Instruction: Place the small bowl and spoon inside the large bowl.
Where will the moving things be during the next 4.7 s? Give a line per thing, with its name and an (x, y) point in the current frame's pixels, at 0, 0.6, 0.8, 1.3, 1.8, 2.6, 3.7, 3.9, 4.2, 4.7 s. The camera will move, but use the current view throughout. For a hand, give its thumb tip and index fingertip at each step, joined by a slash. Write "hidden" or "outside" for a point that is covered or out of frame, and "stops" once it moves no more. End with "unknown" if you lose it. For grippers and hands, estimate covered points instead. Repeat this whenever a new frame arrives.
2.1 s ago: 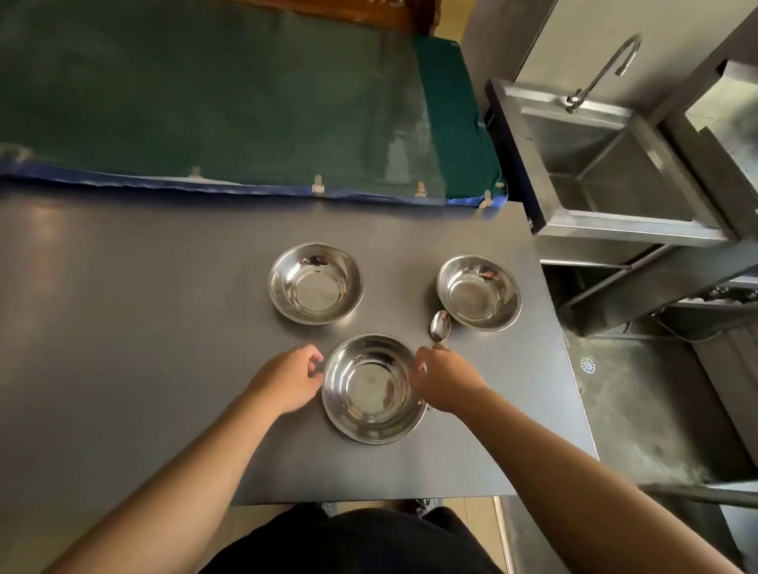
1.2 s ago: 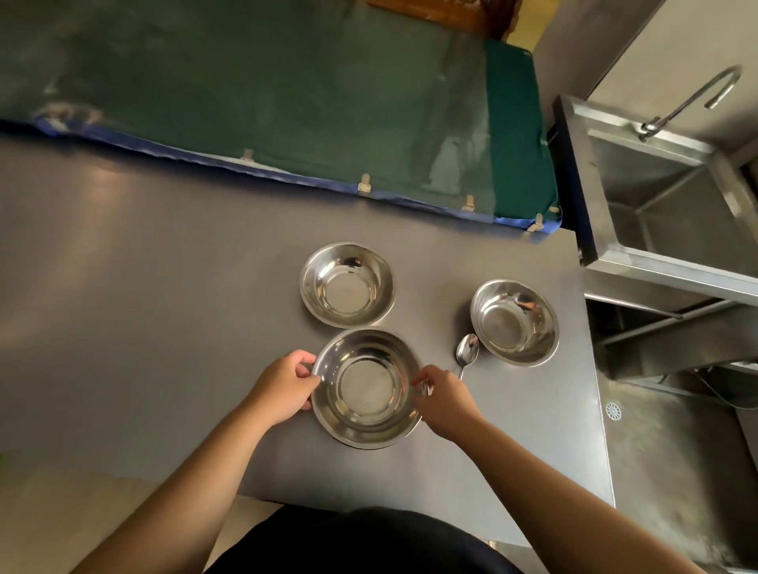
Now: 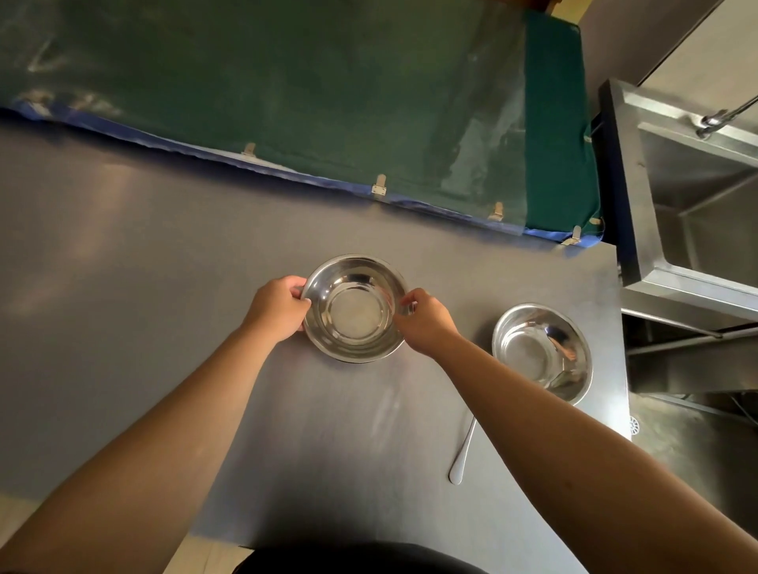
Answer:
steel bowl: (355, 308) (360, 311) (375, 325) (427, 373) (434, 378) (426, 384) (413, 435) hidden hidden hidden
steel bowl: (541, 353) (541, 353) (541, 353) (541, 353) (541, 356) (504, 346) (420, 377) (409, 383) (393, 386) (391, 388)
left hand: (302, 303)/(312, 288) (305, 305)/(315, 286) (320, 317)/(330, 296) (378, 360)/(379, 340) (385, 371)/(380, 351) (397, 364)/(379, 355) (374, 387)/(365, 352) (363, 391)/(357, 357) (343, 388)/(337, 354) (347, 395)/(333, 363)
right hand: (399, 315)/(401, 303) (409, 325)/(409, 306) (422, 342)/(422, 323) (479, 384)/(487, 379) (551, 399)/(547, 407) (535, 395)/(532, 383) (461, 405)/(468, 408) (451, 410)/(461, 402) (472, 416)/(473, 420) (477, 435)/(471, 443)

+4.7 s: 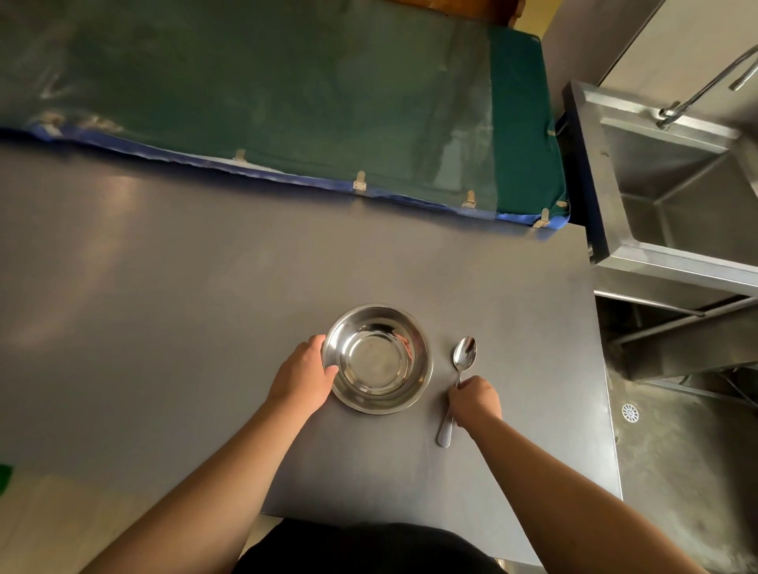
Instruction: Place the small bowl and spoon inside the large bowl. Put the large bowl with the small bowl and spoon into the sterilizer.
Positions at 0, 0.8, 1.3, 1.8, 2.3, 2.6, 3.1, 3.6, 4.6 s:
steel bowl: (377, 359) (374, 358) (374, 357) (374, 358) (377, 359) (378, 369) (442, 391) (671, 570) hidden
metal spoon: (455, 391) (409, 382) (384, 377) (391, 381) (391, 381) (392, 393) (449, 424) outside outside
left hand: (335, 365)/(322, 338) (335, 364)/(322, 339) (334, 365)/(322, 342) (337, 362)/(323, 333) (345, 356)/(337, 340) (347, 356)/(342, 348) (413, 359)/(412, 347) (648, 515)/(637, 485) outside
right hand: (460, 399)/(454, 407) (411, 381)/(411, 384) (394, 379)/(395, 377) (407, 351)/(411, 345) (418, 372)/(428, 352) (419, 385)/(429, 367) (484, 418)/(496, 406) outside unknown

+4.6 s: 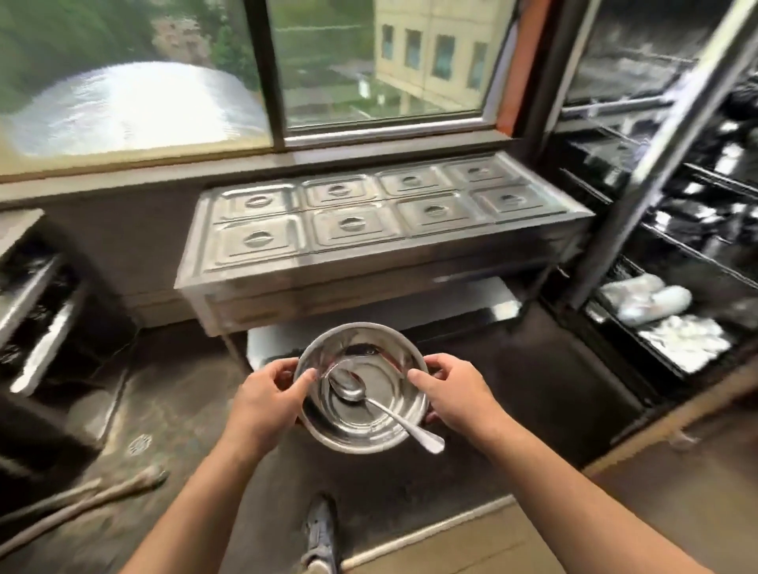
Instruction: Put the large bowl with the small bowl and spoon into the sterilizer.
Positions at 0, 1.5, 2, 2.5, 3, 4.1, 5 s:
steel bowl: (361, 387) (668, 195) (726, 190) outside outside outside outside
metal spoon: (384, 408) (671, 218) (731, 210) outside outside outside outside
left hand: (312, 375)/(309, 368) (648, 171)/(639, 182) (711, 166)/(700, 175) outside outside outside outside
right hand: (409, 374)/(411, 374) (716, 204)/(711, 210) outside outside outside outside outside

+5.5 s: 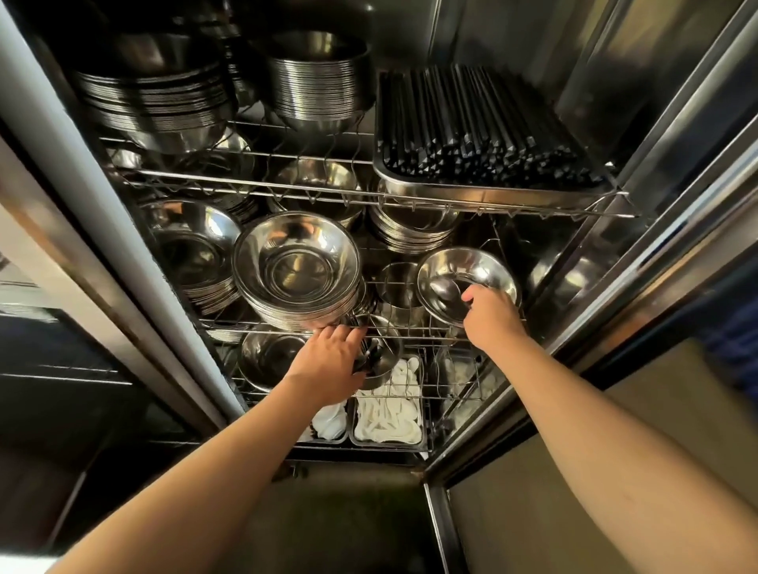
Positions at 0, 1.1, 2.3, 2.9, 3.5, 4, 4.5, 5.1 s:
steel bowl: (465, 285) (465, 285) (465, 285) (465, 285) (466, 288) (465, 287) (446, 291) (428, 294)
metal spoon: (463, 298) (407, 401) (364, 378) (375, 351) hidden hidden hidden hidden
left hand: (366, 372)/(362, 323) (355, 376)/(362, 321) (352, 370)/(359, 322) (357, 375)/(360, 324) (425, 346)/(421, 288) (447, 349)/(432, 286) (430, 355)/(412, 291) (411, 356)/(389, 292)
right hand: (478, 315)/(466, 292) (406, 411)/(402, 399) (368, 376)/(371, 367) (394, 367)/(396, 375) (474, 319)/(500, 298) (471, 320)/(511, 295) (458, 327)/(493, 299) (436, 332)/(475, 304)

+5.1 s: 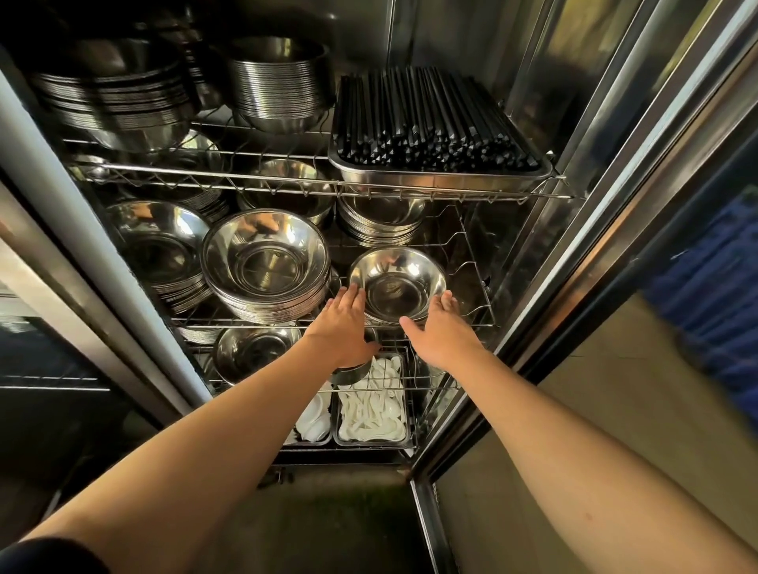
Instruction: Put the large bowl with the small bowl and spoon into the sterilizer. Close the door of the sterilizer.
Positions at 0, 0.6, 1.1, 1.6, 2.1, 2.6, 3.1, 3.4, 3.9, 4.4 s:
glass sterilizer door with steel frame and handle: (646, 355) (646, 355) (646, 355) (646, 355) (646, 355) outside outside outside outside (334, 462)
left hand: (380, 343)/(358, 283) (368, 342)/(351, 285) (378, 338)/(372, 295) (548, 432)/(551, 372) unknown
right hand: (404, 318)/(440, 292) (396, 320)/(427, 292) (426, 333)/(447, 303) (622, 481)/(634, 438) unknown

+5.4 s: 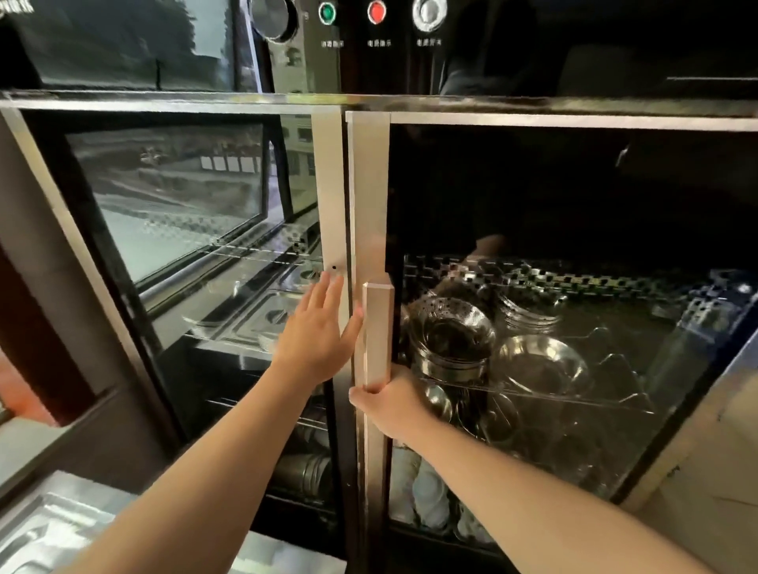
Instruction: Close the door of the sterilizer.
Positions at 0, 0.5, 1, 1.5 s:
left hand: (360, 309)/(338, 268) (356, 307)/(345, 269) (362, 314)/(344, 275) (353, 313)/(348, 307)
right hand: (346, 391)/(363, 389) (354, 359)/(361, 363) (349, 352)/(361, 365) (352, 363)/(366, 352)

